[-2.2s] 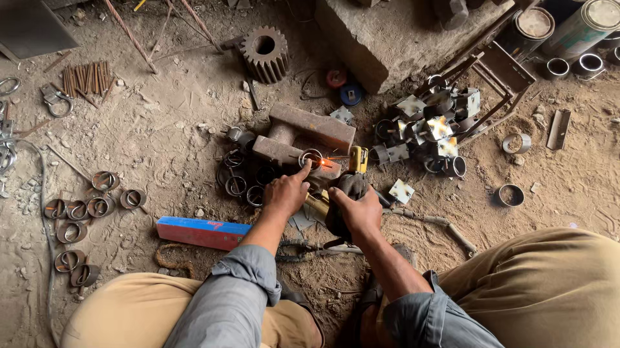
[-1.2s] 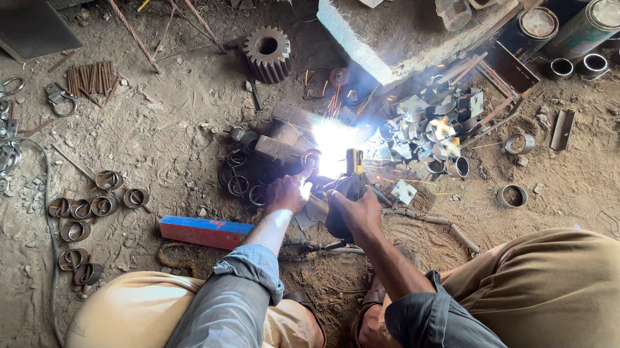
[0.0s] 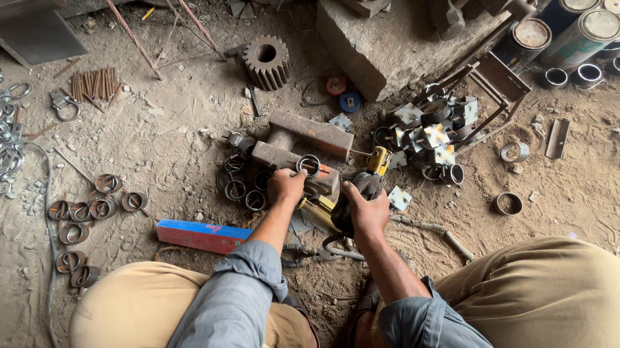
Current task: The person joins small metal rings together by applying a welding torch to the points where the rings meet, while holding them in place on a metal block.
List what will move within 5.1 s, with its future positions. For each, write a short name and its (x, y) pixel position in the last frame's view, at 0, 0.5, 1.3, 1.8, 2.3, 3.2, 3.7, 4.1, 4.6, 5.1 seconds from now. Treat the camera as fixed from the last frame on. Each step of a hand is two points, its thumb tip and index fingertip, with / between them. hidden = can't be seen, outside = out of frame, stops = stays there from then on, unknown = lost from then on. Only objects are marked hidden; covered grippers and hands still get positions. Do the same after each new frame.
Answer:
yellow welding electrode holder with black wrapped grip: (365, 186) (368, 186) (369, 185) (354, 189) (347, 191) (345, 192) (345, 192) (343, 192) (353, 189) (346, 190)
left hand: (306, 170)/(299, 179) (301, 167)/(297, 170) (316, 174)/(303, 153) (310, 182)/(306, 147) (307, 180)/(308, 151) stops
right hand: (346, 185)/(361, 186) (348, 184)/(363, 186) (348, 185)/(362, 186) (336, 192)/(350, 194) (328, 195)/(343, 195) (326, 198)/(340, 196) (326, 195)/(343, 195) (324, 198)/(335, 197) (332, 193)/(345, 190) (327, 193)/(336, 195)

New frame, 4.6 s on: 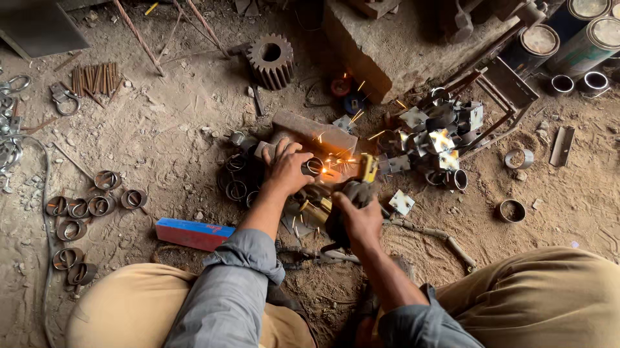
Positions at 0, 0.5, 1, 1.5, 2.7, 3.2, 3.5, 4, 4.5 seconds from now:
yellow welding electrode holder with black wrapped grip: (357, 192) (351, 194) (348, 194) (358, 190) (357, 191) (361, 191) (374, 189) (385, 207) (363, 238)
metal ring with cross pin: (312, 167) (313, 167) (311, 167) (315, 165) (313, 166) (313, 167) (312, 167) (267, 167) (244, 194)
left hand: (313, 181)/(311, 156) (313, 183)/(311, 154) (312, 181)/(312, 157) (314, 182)/(312, 154) (313, 183)/(312, 153) (312, 185)/(312, 154) (311, 184)/(312, 153) (271, 189)/(264, 156) (255, 205)/(233, 187)
right hand: (336, 197)/(349, 194) (331, 197)/(340, 199) (330, 198)/(333, 198) (342, 193)/(349, 195) (339, 195)/(345, 195) (342, 193)/(353, 193) (355, 188)/(364, 189) (381, 189)/(369, 198) (358, 221)/(348, 229)

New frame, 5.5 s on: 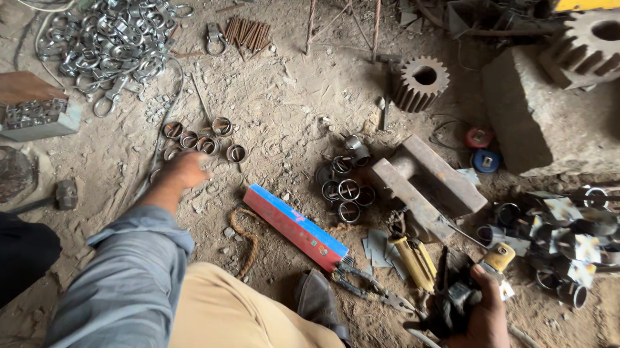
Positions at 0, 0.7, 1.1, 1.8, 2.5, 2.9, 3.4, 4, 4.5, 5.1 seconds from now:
yellow welding electrode holder with black wrapped grip: (472, 287) (490, 291) (489, 287) (523, 307) (526, 294) (523, 287) stops
metal ring with cross pin: (236, 153) (237, 153) (238, 147) (435, 202) (433, 205) (432, 201) (428, 200) (423, 199) (424, 200) (431, 203)
left hand: (213, 176)/(208, 157) (248, 172)/(244, 161) (255, 169)/(244, 157) (399, 226)/(405, 216) (411, 212)/(418, 204) (423, 220)/(436, 184) (420, 217)/(430, 185) (403, 194)/(405, 188) (404, 194)/(406, 188) (416, 219)/(430, 203)
right hand: (476, 269)/(457, 269) (496, 280)/(493, 278) (495, 277)/(489, 272) (533, 288)/(510, 285) (537, 279)/(510, 276) (529, 271)/(503, 271) (528, 271)/(505, 271) stops

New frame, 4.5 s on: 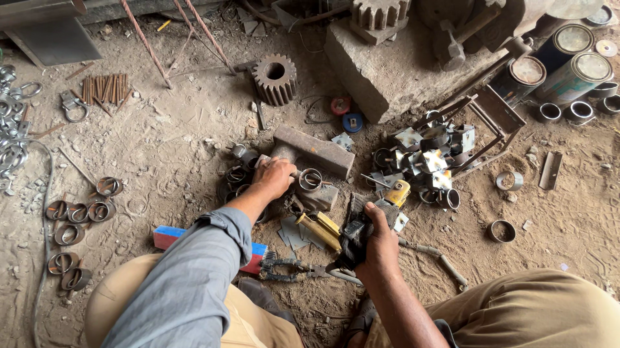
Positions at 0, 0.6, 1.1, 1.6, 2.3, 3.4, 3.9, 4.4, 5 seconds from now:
yellow welding electrode holder with black wrapped grip: (374, 218) (376, 219) (376, 218) (374, 219) (374, 219) (370, 220) (363, 216) (350, 213) (348, 210)
left hand: (292, 183)/(293, 177) (308, 199)/(312, 181) (306, 192)/(306, 185) (308, 188)/(309, 178) (305, 175)/(307, 169) (292, 186)/(293, 180) (301, 198)/(302, 178) (306, 197)/(307, 185) (306, 194)/(307, 184)
right hand: (369, 207)/(364, 213) (370, 207)/(363, 213) (370, 206)/(365, 213) (369, 208)/(363, 215) (369, 209)/(363, 215) (364, 211)/(362, 218) (350, 215)/(354, 215) (333, 214)/(342, 217) (326, 211)/(335, 212)

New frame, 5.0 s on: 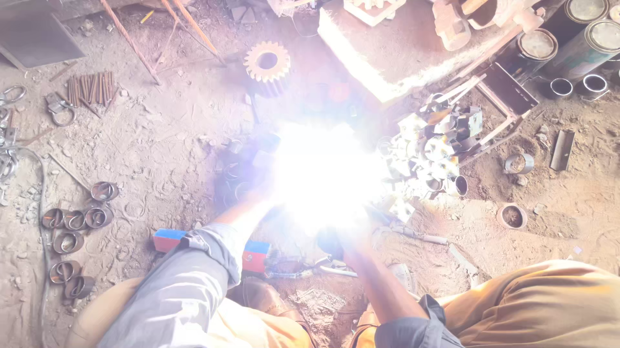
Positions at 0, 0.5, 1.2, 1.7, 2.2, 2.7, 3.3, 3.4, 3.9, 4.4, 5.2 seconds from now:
yellow welding electrode holder with black wrapped grip: (348, 204) (346, 202) (341, 202) (340, 203) (348, 201) (341, 203) (340, 204) (350, 202) (363, 195) stops
left hand: (305, 189)/(305, 178) (305, 189)/(305, 177) (304, 187)/(304, 178) (307, 186)/(304, 178) (305, 189)/(306, 176) (307, 189)/(307, 177) (306, 188)/(308, 178) (307, 188)/(308, 176) (299, 187)/(302, 181) (302, 188)/(297, 184) (306, 171)/(303, 175)
right hand: (326, 207)/(335, 207) (328, 205)/(338, 206) (323, 207)/(334, 206) (322, 207)/(330, 205) (329, 204)/(343, 200) (322, 208)/(337, 205) (325, 208)/(336, 203) (332, 203)/(347, 199) (344, 194)/(358, 195) stops

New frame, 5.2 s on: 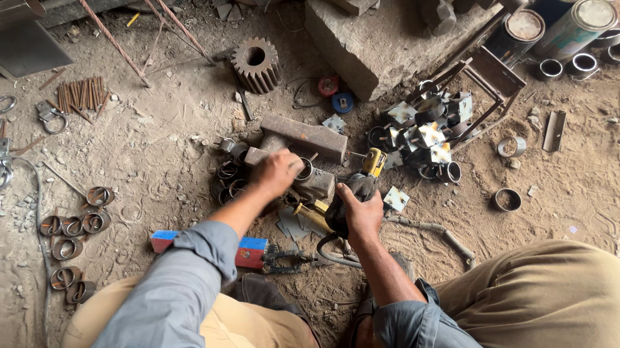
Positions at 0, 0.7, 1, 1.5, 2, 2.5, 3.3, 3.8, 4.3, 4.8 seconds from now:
yellow welding electrode holder with black wrapped grip: (359, 186) (351, 187) (343, 194) (339, 193) (340, 191) (335, 192) stops
left hand: (299, 165)/(296, 170) (306, 178)/(305, 177) (295, 178)/(294, 178) (298, 186)/(304, 178) (295, 190)/(304, 176) (294, 191)/(305, 176) (296, 194)/(305, 177) (293, 190)/(306, 173) (296, 190)/(304, 176) (294, 195)/(303, 177)
right hand: (340, 187)/(356, 188) (331, 190)/(345, 189) (323, 199)/(335, 198) (319, 199)/(333, 197) (319, 195)/(336, 193) (315, 197)/(331, 195) (317, 197)/(332, 195) (320, 197)/(334, 195) (319, 195)/(332, 193) (316, 197)/(329, 193)

